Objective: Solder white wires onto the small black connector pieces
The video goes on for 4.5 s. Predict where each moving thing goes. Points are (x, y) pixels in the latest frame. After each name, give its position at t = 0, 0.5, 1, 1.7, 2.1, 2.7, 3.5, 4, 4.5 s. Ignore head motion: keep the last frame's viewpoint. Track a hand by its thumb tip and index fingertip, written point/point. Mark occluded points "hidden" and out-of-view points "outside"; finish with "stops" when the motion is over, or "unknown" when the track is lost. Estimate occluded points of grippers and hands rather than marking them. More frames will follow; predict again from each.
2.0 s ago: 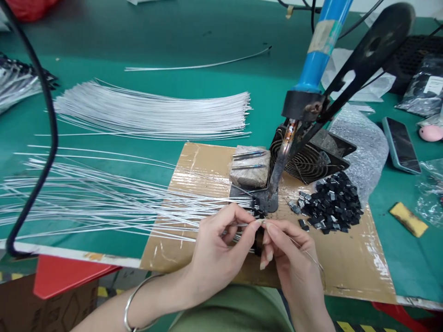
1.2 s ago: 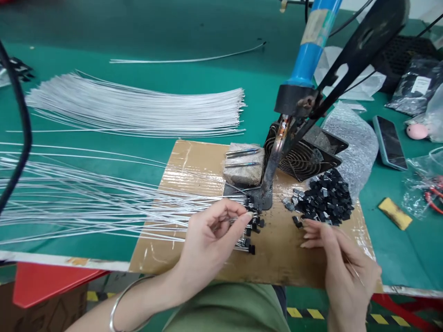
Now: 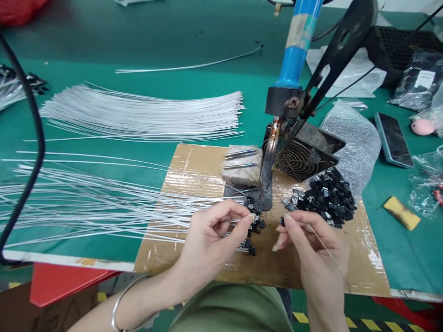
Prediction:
thin silver solder wire: (325, 247) (301, 244) (301, 247) (291, 247) (290, 249) (291, 245) (293, 244) (292, 246) (289, 247)
small black connector piece: (283, 221) (259, 219) (259, 219) (259, 210) (259, 203) (258, 195) stops
white wire: (158, 205) (159, 205) (159, 205) (161, 200) (162, 197) stops
left hand: (249, 217)/(250, 226) (253, 218)/(252, 228) (253, 218)/(252, 228) (252, 207)/(252, 215) (252, 202)/(251, 209) (249, 197)/(252, 204) stops
right hand: (286, 217)/(286, 219) (262, 214)/(262, 221) (268, 214)/(262, 221) (288, 223)/(277, 226) (273, 217)/(272, 230) (269, 215)/(271, 226) (272, 215)/(275, 226) (270, 215)/(272, 225) (267, 214)/(270, 223)

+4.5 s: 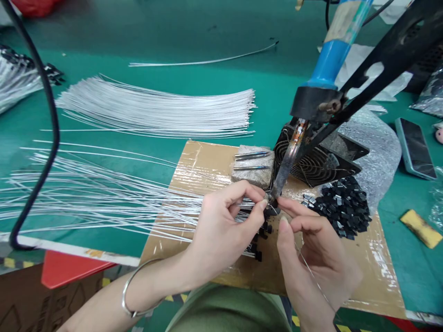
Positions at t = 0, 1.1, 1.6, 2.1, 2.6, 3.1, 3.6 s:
right hand: (280, 222)/(283, 232) (278, 222)/(280, 231) (277, 222)/(279, 231) (278, 222)/(279, 229) (278, 219)/(279, 226) (279, 219)/(279, 226) (278, 217)/(277, 222)

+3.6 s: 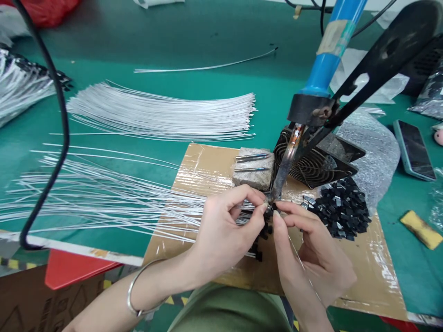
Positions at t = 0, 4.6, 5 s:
thin silver solder wire: (299, 261) hidden (318, 270)
small black connector piece: (271, 207) (259, 257) (259, 257)
white wire: (172, 200) (140, 234) (140, 234)
white wire: hidden (165, 125) (172, 195)
left hand: (262, 206)/(266, 215) (193, 122)/(191, 128) (165, 194)/(155, 199)

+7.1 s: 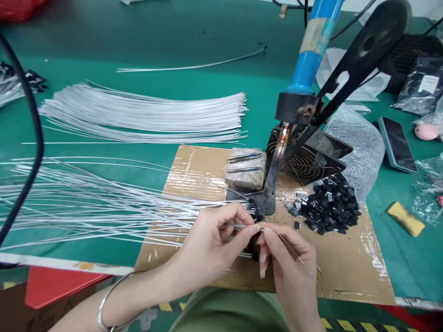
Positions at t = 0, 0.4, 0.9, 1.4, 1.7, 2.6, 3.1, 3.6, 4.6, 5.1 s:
thin silver solder wire: (299, 258) (306, 256) (303, 258) (305, 258) (297, 256) (303, 251) (298, 257) (306, 257) (323, 256) (308, 257)
small black connector piece: (297, 225) (297, 225) (297, 225) (297, 225) (297, 225) (297, 225) (297, 225) (298, 225) (282, 223) (262, 221)
left hand: (257, 224)/(249, 236) (256, 228)/(249, 240) (253, 222)/(249, 236) (256, 221)/(249, 231) (257, 221)/(251, 229) (252, 224)/(251, 239) (251, 222)/(250, 234) (253, 221)/(254, 224) (254, 219)/(252, 226) (263, 222)/(260, 231)
right hand: (267, 233)/(259, 230) (266, 232)/(258, 235) (267, 229)/(259, 232) (274, 225)/(262, 222) (265, 229)/(261, 226) (267, 230)/(262, 236) (266, 228)/(259, 231) (295, 223)/(302, 226) (285, 219)/(281, 215) (269, 221)/(264, 219)

